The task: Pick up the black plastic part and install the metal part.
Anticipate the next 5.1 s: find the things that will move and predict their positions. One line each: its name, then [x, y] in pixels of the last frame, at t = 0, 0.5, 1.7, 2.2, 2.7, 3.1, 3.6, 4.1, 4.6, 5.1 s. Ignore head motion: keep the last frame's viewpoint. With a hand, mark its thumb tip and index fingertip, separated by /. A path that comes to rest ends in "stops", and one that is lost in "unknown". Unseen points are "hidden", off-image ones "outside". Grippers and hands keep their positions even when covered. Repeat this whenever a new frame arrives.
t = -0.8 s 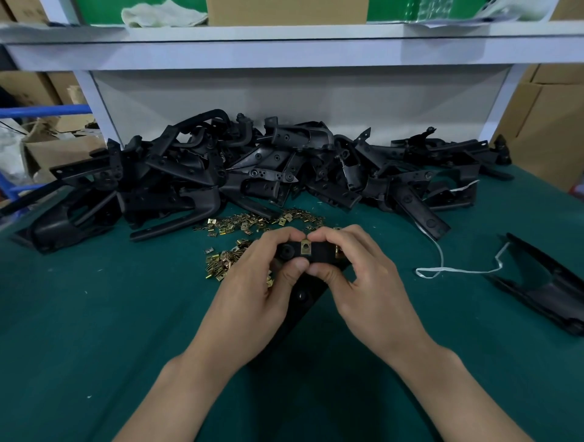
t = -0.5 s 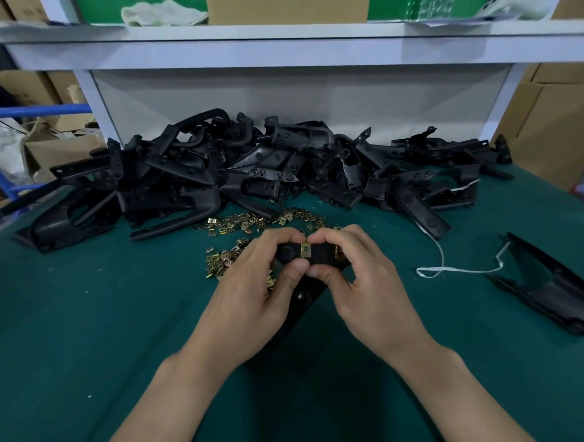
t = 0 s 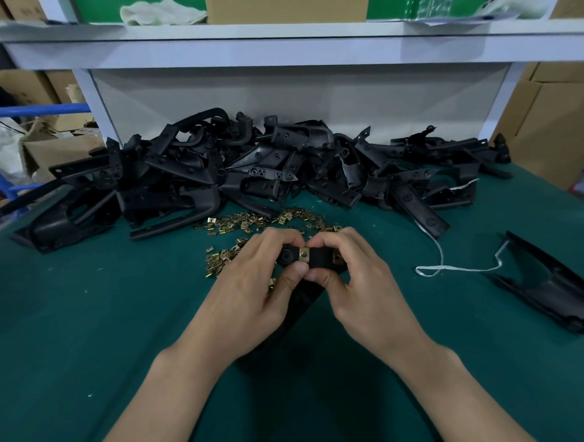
black plastic part with brass clips: [300, 293] [300, 293] [306, 290] [325, 286] [311, 298] [315, 301] [317, 304] [324, 216] [319, 222] [320, 225]
left hand: [304, 261]/[302, 248] [294, 258]/[302, 243] [308, 268]/[308, 223] [246, 242]/[263, 223] [283, 277]/[297, 238] [276, 278]/[295, 244] [270, 278]/[293, 251] [302, 267]/[282, 211] [298, 264]/[301, 239] [285, 265]/[306, 243]
right hand: [307, 269]/[306, 244] [305, 267]/[305, 233] [317, 270]/[310, 240] [332, 250]/[340, 232] [311, 272]/[313, 246] [312, 273]/[314, 246] [313, 272]/[317, 255] [322, 246]/[325, 264] [309, 262]/[316, 238] [307, 270]/[312, 246]

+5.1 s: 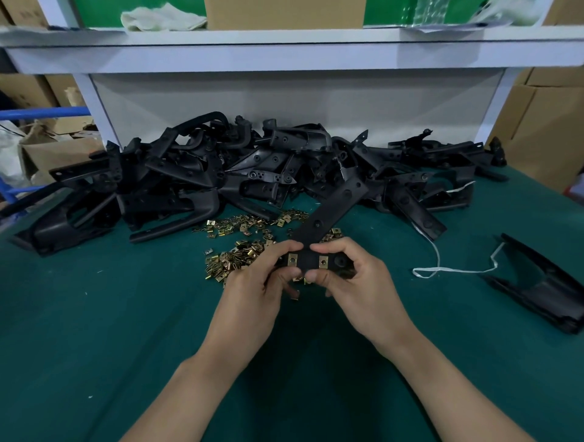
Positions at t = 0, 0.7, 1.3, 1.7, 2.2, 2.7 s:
black plastic part with brass clips: [318, 227] [316, 234] [316, 229] [323, 233] [371, 269] outside
left hand: [284, 267]/[304, 246] [277, 269]/[304, 245] [278, 268]/[310, 243] [287, 269]/[306, 250] [325, 296]/[335, 267] outside
right hand: [305, 271]/[310, 248] [303, 272]/[309, 250] [305, 275]/[310, 252] [307, 275]/[313, 254] [333, 300]/[341, 274] outside

